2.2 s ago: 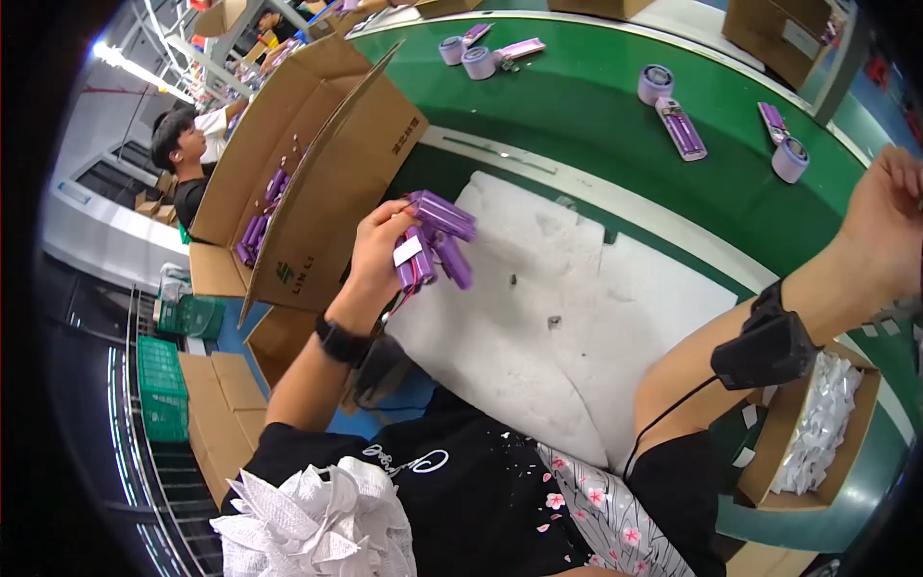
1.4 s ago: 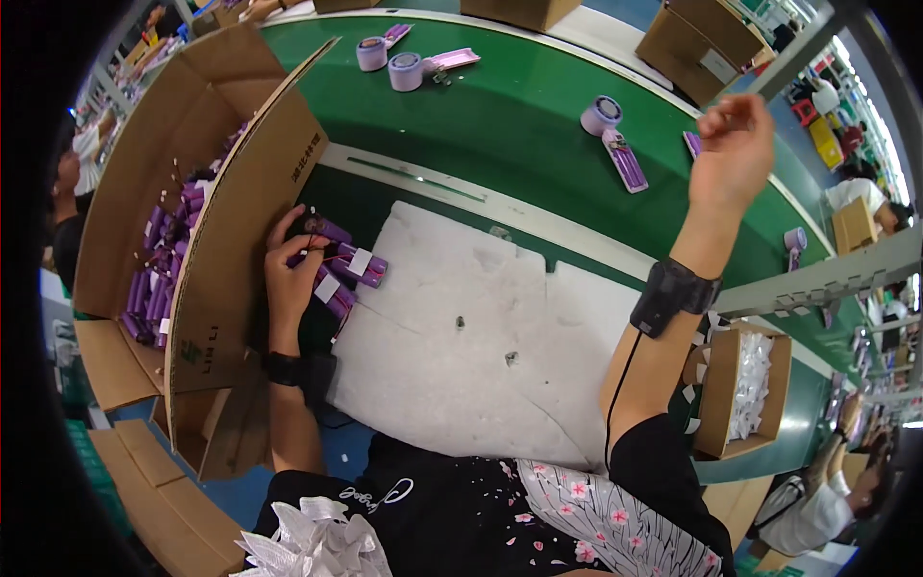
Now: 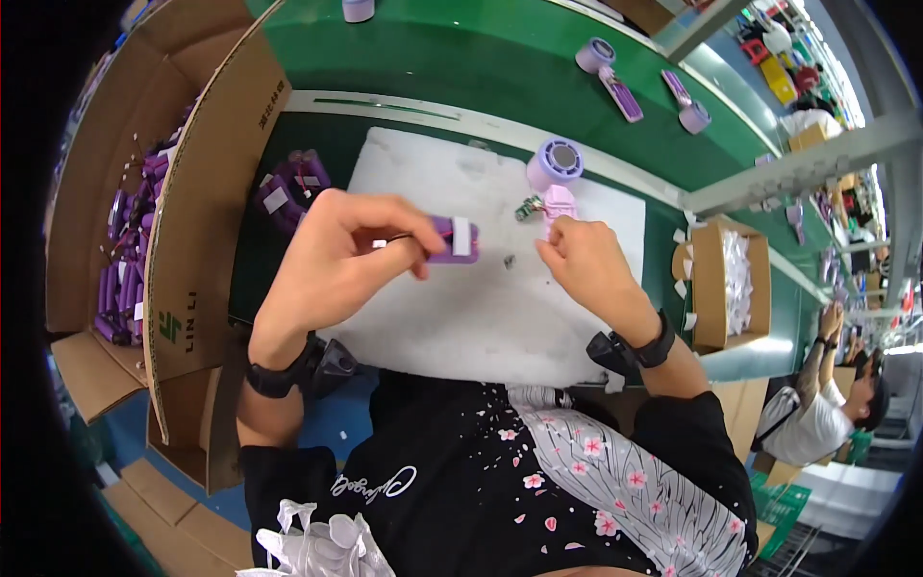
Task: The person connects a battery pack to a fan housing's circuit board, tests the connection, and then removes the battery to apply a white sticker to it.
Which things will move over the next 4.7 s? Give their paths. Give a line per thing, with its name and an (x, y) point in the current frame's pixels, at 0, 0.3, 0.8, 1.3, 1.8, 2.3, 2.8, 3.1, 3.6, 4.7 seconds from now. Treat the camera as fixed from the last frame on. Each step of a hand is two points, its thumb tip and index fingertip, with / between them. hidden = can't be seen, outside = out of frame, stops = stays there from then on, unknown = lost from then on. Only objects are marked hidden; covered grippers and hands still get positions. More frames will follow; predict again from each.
purple battery pack with wires: (450, 239) (543, 249) (562, 237) (555, 285) (544, 282) (584, 246) (568, 278) (573, 276) (572, 271) (571, 268)
left hand: (407, 245)/(432, 250) (554, 255)/(577, 244) (497, 239)/(506, 220) (503, 264)/(524, 247) (497, 260)/(518, 254) (506, 263)/(521, 248) (528, 264)/(533, 244) (522, 260)/(522, 247) (518, 253)/(516, 246) (502, 251)/(516, 226)
right hand: (551, 248)/(562, 240) (543, 257)/(547, 217) (543, 232)/(556, 219) (541, 267)/(548, 254) (536, 276)/(540, 257) (566, 250)/(573, 232) (538, 269)/(547, 268) (540, 268)/(543, 261) (538, 261)/(539, 251) (533, 262)/(534, 252)

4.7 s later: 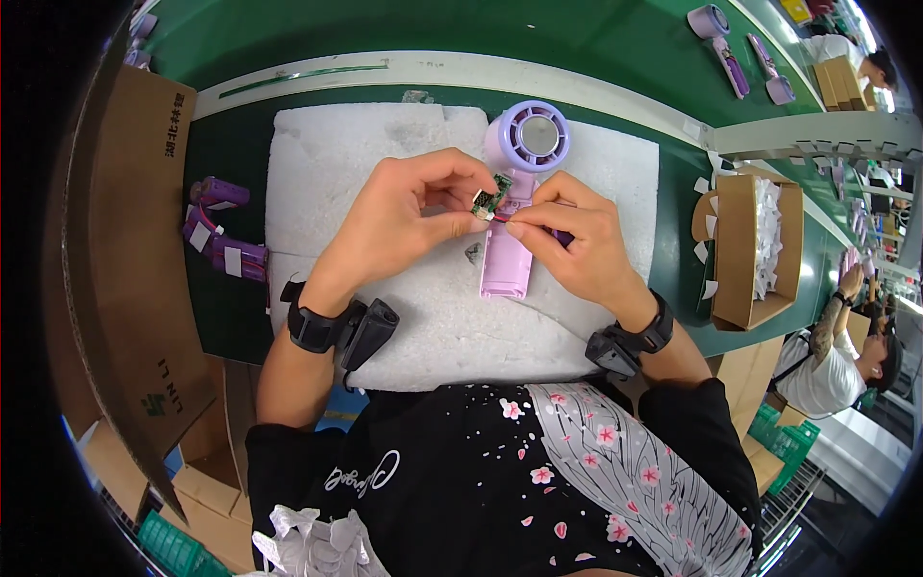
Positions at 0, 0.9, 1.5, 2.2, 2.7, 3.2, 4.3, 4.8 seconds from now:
purple battery pack with wires: (562, 237) (568, 234) (569, 228) (576, 225) (578, 236) (573, 237) (548, 220) (536, 219)
lilac handheld fan housing: (518, 196) (519, 197) (522, 199) (523, 197) (525, 199) (525, 197) (494, 179) (489, 179)
left hand: (473, 227)/(486, 193) (483, 222)/(509, 190) (491, 220)/(509, 193) (492, 220)/(511, 196) (496, 227)/(519, 192) (494, 219)/(518, 191) (471, 211)/(497, 180) (462, 212)/(491, 185)
right hand: (515, 231)/(515, 219) (519, 226)/(521, 207) (519, 222)/(529, 184) (531, 217)/(537, 188) (536, 223)/(540, 202) (536, 221)/(539, 199) (568, 231)/(572, 221) (552, 240)/(557, 235)

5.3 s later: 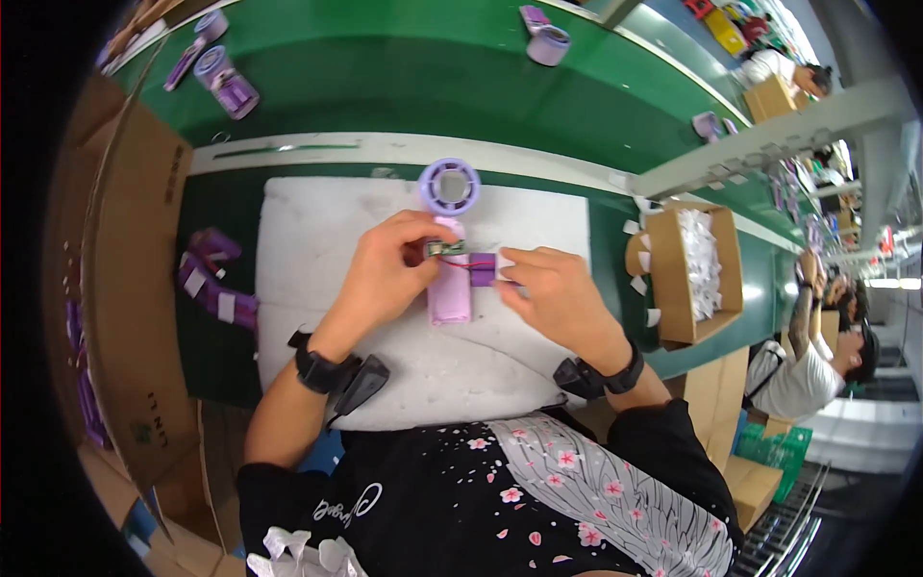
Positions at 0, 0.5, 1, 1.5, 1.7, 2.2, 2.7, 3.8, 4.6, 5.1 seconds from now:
purple battery pack with wires: (493, 270) (477, 268) (493, 267) (498, 291) (501, 305) (504, 309) (502, 313) (470, 294) (460, 283) (465, 293)
white sticker backing paper: (503, 265) (505, 258) (536, 186) (568, 113) stops
left hand: (425, 267)/(448, 243) (413, 262)/(436, 237) (418, 265)/(439, 241) (437, 260)/(455, 231) (445, 264)/(458, 233) (449, 265)/(463, 236) (455, 265)/(465, 237) (445, 260)/(466, 235) (451, 280)/(463, 233) (457, 283)/(470, 231)
right hand: (510, 284)/(515, 280) (495, 285)/(498, 279) (568, 220)/(574, 205) (492, 307)/(488, 275) (497, 310)/(493, 292) (510, 324)/(485, 264) (515, 361)/(489, 278) (492, 327)/(476, 281) (467, 320)/(474, 268) (475, 330)/(469, 266)

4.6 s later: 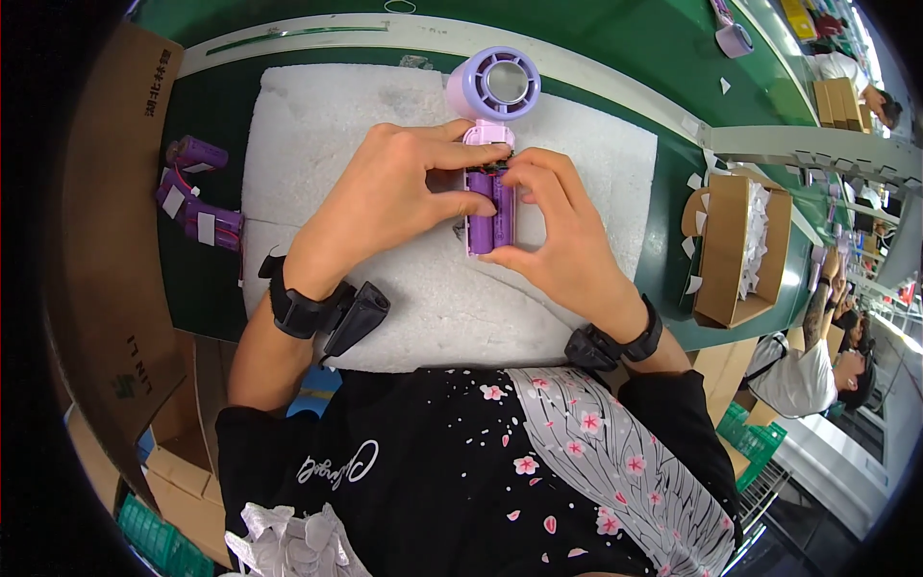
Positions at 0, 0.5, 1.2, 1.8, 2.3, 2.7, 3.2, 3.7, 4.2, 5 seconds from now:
purple battery pack with wires: (490, 212) (497, 216) (787, 109) stops
lilac handheld fan housing: (490, 149) (497, 162) (773, 79) stops
purple battery pack with wires: hidden hidden (208, 168) (494, 149) (486, 161) (498, 168) (495, 137) (523, 148) (522, 152) (507, 149)
white sticker backing paper: hidden hidden hidden (499, 161) (482, 175) (494, 181) (507, 153) hidden hidden (493, 181)
left hand: (476, 203)/(498, 150) (481, 206)/(505, 148) (198, 171)/(208, 128) (492, 114)/(494, 103) (484, 115)/(488, 106) (487, 111)/(495, 98) (511, 131)/(529, 108) (530, 156)/(541, 127) (529, 159)/(546, 134) (499, 140)/(521, 120)
right hand: (487, 250)/(506, 192) (494, 261)/(499, 188) (526, 174)/(528, 151) (500, 170)/(498, 124) (496, 196)/(500, 133) (505, 201)/(510, 136) (530, 171)/(532, 151) (507, 193)/(504, 194) (509, 200)/(501, 198) (515, 189)/(509, 197)

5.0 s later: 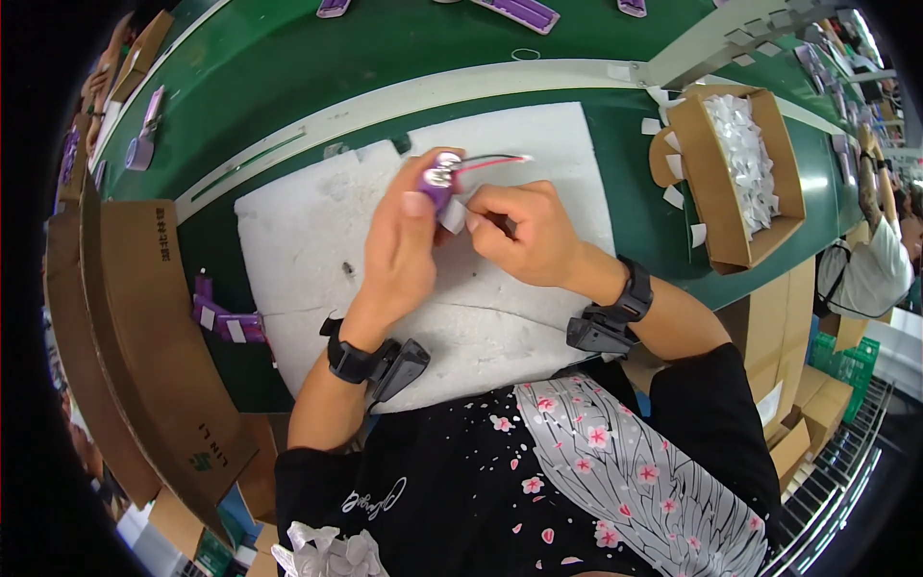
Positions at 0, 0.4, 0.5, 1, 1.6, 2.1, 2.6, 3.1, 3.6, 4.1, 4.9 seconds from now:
purple battery pack with wires: (440, 188) (368, 172) (383, 180) (479, 212) (461, 208) (459, 167) (519, 162) (535, 205) (547, 189) (541, 210) (531, 244)
lilac handheld fan housing: (147, 131) (147, 131) (147, 131) (147, 131) (147, 131) (147, 131) (147, 131) (194, 94) (284, 28) (474, 256) (453, 216)
left hand: (416, 188)/(451, 154) (342, 146)/(373, 116) (375, 152)/(394, 118) (474, 186)/(487, 150) (433, 166)/(471, 145) (424, 185)/(449, 144) (460, 169)/(470, 124) (204, 107)/(165, 122) (264, 67)/(256, 32) (432, 204)/(421, 148) (456, 275)/(461, 249)
right hand: (474, 215)/(475, 224) (665, 84)/(649, 71) (604, 94)/(588, 80) (501, 182)/(483, 164) (492, 176)/(481, 163) (499, 136)/(486, 137) (544, 105)/(514, 118) (510, 138)/(495, 168) (532, 125)/(499, 134) (477, 220)/(483, 180) (498, 252)/(491, 242)

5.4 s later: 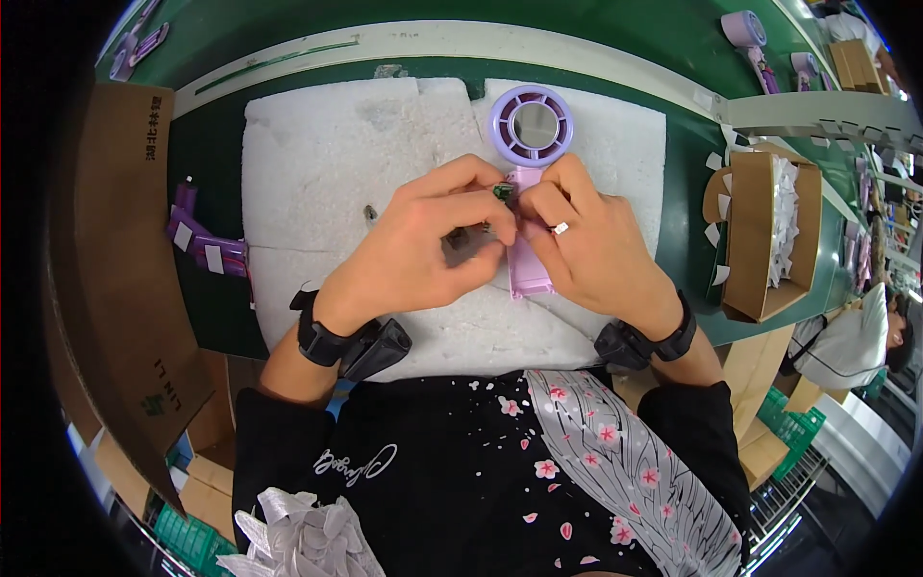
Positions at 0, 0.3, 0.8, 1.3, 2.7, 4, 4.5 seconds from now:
lilac handheld fan housing: (529, 185) (538, 189) (541, 196) (539, 195) (538, 199) (524, 204) (516, 214)
left hand: (483, 242)/(503, 230) (506, 243)/(513, 224) (503, 197)/(507, 197) (501, 203)/(509, 199) (491, 219)/(497, 180) (489, 209)/(506, 179) (489, 208)/(508, 184)
right hand: (536, 229)/(529, 217) (535, 222)/(523, 199) (528, 216)/(530, 197) (529, 216)/(527, 200) (522, 219)/(524, 206) (523, 207)/(527, 167) (529, 206)/(534, 172)

